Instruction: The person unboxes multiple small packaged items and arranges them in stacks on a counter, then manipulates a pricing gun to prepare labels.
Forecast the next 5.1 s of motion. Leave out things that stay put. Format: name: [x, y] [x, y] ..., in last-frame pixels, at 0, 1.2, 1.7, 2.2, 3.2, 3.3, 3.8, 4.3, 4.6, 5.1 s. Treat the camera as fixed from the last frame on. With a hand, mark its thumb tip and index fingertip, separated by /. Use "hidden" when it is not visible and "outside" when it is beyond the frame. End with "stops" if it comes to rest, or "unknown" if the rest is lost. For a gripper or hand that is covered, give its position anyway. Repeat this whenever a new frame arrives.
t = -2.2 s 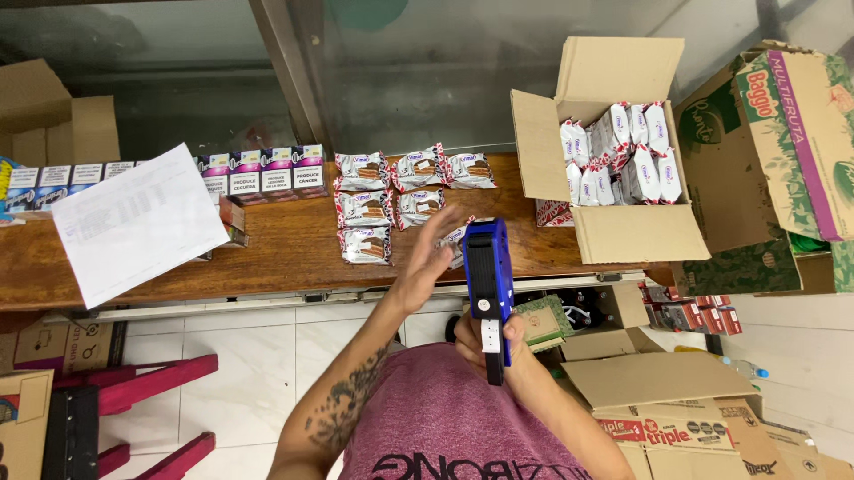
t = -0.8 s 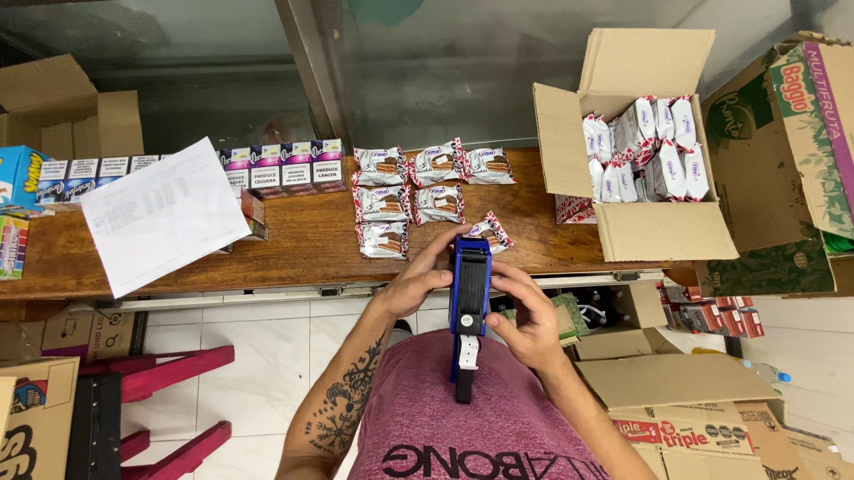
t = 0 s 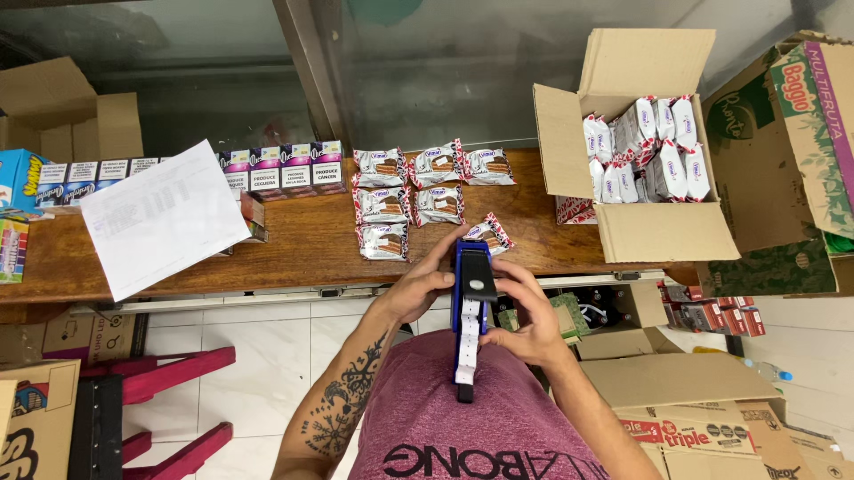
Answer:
blue and black pricing gun: [471, 301] [472, 287] [471, 286] [466, 280] [457, 273] [457, 273] [453, 276] [455, 278] [458, 276] [460, 271]
white label strip: [468, 347] [476, 323] [473, 329] [468, 323] [462, 307] [461, 308] [467, 317] stops
left hand: [454, 280]/[468, 227] [468, 261]/[468, 225] [469, 258]/[468, 226] [465, 251]/[462, 225] [463, 246]/[453, 227] [462, 246]/[452, 227] [458, 247]/[448, 224] [463, 252]/[450, 228] [473, 254]/[454, 224] [474, 250]/[457, 224]
right hand: [478, 340]/[493, 279] [501, 322]/[489, 305] [485, 335]/[475, 330] [475, 346]/[470, 334] [468, 341]/[449, 328] [463, 347]/[451, 338] [479, 363]/[465, 356] [501, 345]/[479, 348] [469, 285]/[467, 277] [468, 285]/[466, 286]

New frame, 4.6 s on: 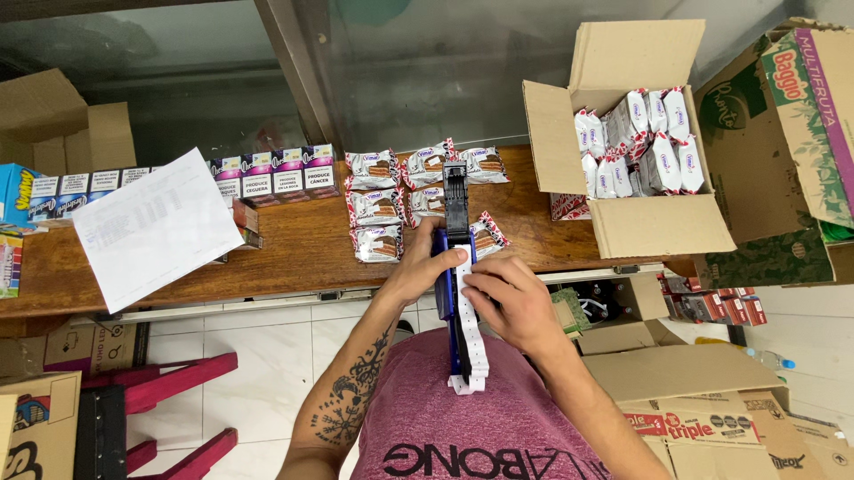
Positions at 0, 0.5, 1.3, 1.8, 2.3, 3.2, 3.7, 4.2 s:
white label strip: [470, 324] [469, 322] [466, 321] [469, 325] [470, 322] [478, 320] [484, 342] [480, 341]
right hand: [466, 287]/[463, 279] [464, 287]/[463, 289] [467, 296]/[464, 292] [471, 299]/[464, 285] [488, 332]/[458, 313] [502, 361]/[492, 362] [502, 365]/[506, 350] [483, 314]/[461, 301]

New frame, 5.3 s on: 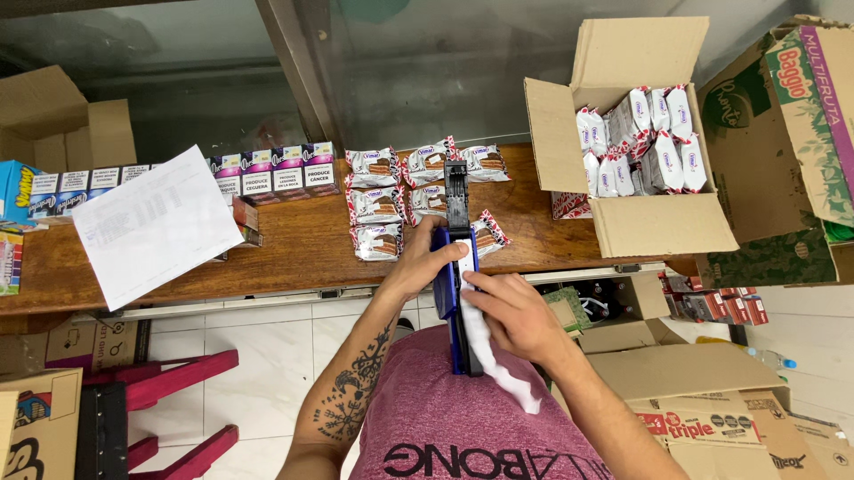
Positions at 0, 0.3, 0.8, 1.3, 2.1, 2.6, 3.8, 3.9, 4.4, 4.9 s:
right hand: [486, 305]/[465, 297] [493, 297]/[472, 282] [486, 295]/[466, 294] [494, 289]/[471, 278] [494, 315]/[467, 312] [476, 324]/[460, 315] [472, 329]/[464, 325] [470, 330]/[461, 323] [476, 324]/[461, 319] [483, 321]/[459, 308]

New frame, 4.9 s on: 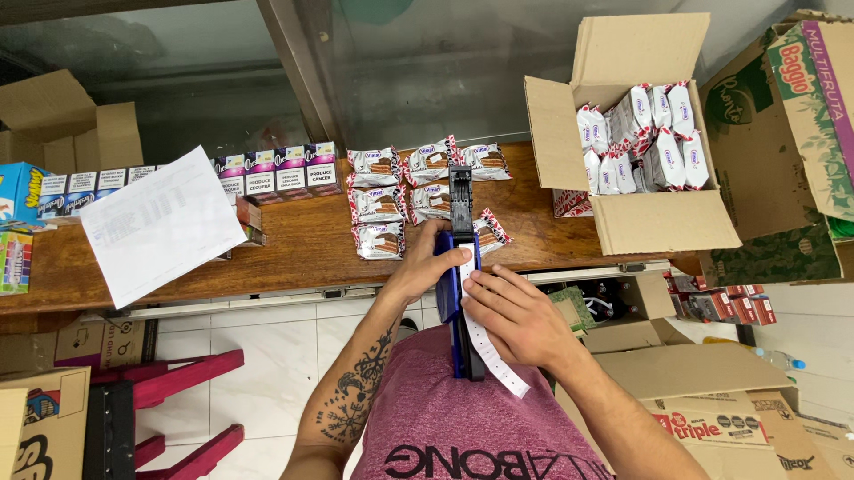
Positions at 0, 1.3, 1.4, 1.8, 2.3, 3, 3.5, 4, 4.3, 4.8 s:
blue and black pricing gun: [459, 277] [462, 277] [463, 278] [470, 304] [472, 303] [473, 297] [475, 289] [469, 280] [462, 278] [459, 279]
white label strip: [478, 335] [481, 331] [478, 336] [482, 363] [483, 361] [485, 357] [486, 347] [477, 338] stops
small white price sticker: hidden hidden hidden hidden hidden [491, 301] [489, 285] [513, 270] [522, 265] [534, 258]
left hand: [471, 254]/[454, 227] [476, 257]/[456, 227] [477, 268]/[458, 228] [486, 321]/[464, 244] [490, 330]/[468, 247] [492, 319]/[472, 238] [489, 308]/[469, 235] [481, 292]/[459, 228] [474, 278]/[455, 226] [474, 273]/[454, 225]
right hand: [483, 317]/[459, 304] [482, 319]/[468, 306] [486, 333]/[464, 317] [507, 359]/[499, 352] [496, 319]/[496, 314] [502, 311]/[503, 301] [496, 277]/[493, 283] [529, 261]/[516, 270] [528, 256]/[525, 255] [537, 258]/[532, 252]

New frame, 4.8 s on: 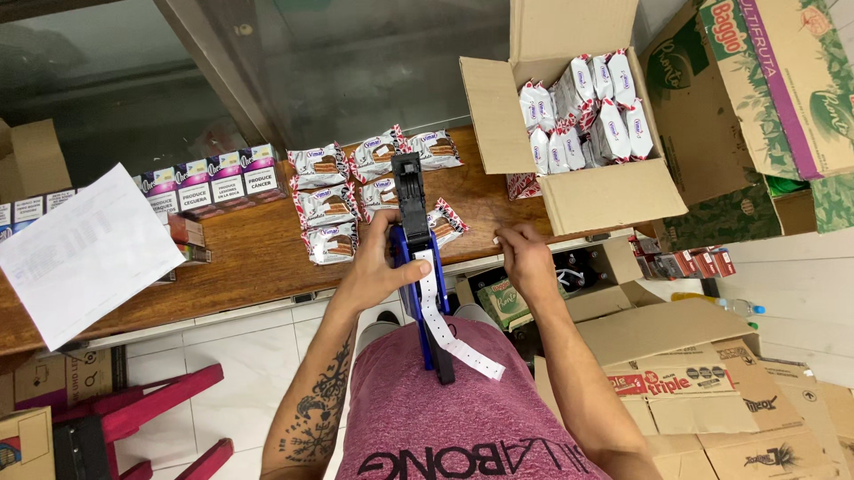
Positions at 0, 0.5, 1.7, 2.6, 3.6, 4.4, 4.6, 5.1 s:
white label strip: [440, 332] [439, 334] [438, 331] [439, 334] [437, 341] [438, 331] [434, 325] [428, 301]
left hand: [432, 265]/[409, 217] [426, 267]/[405, 223] [425, 264]/[403, 222] [430, 268]/[408, 223] [426, 267]/[412, 227] [421, 255]/[407, 223] [418, 251]/[405, 220] [415, 247]/[401, 217]
right hand: [500, 239]/[495, 234] [554, 230]/[555, 231] [497, 243]/[499, 236] [506, 246]/[528, 254] [432, 289]/[413, 264] [432, 305]/[414, 297] [435, 303]/[421, 299] [432, 307]/[425, 304]

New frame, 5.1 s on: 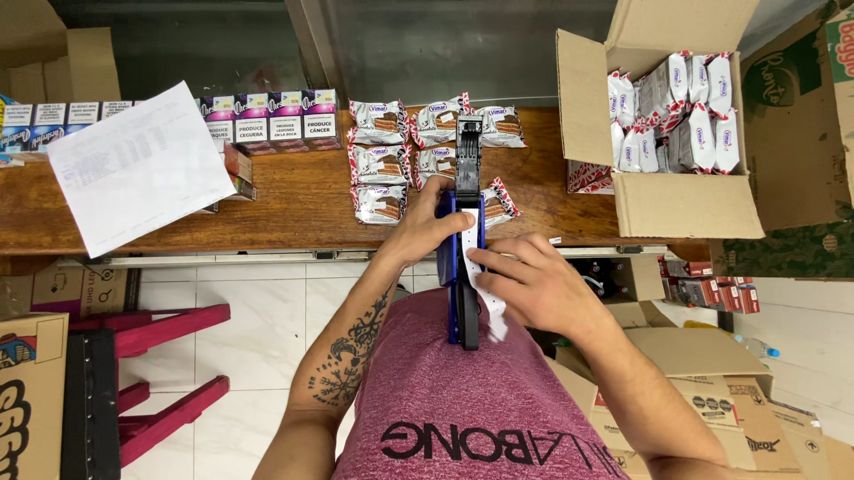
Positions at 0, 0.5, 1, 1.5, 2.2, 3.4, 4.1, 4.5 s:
white label strip: [478, 280] [473, 275] [469, 277] [468, 276] [468, 277] [474, 297] stops
right hand: [490, 286]/[479, 281] [485, 293]/[474, 289] [475, 294]/[470, 288] [477, 293]/[461, 278] [480, 296]/[452, 278] [455, 368]/[459, 279] [487, 338]/[469, 278] [509, 258]/[501, 225]

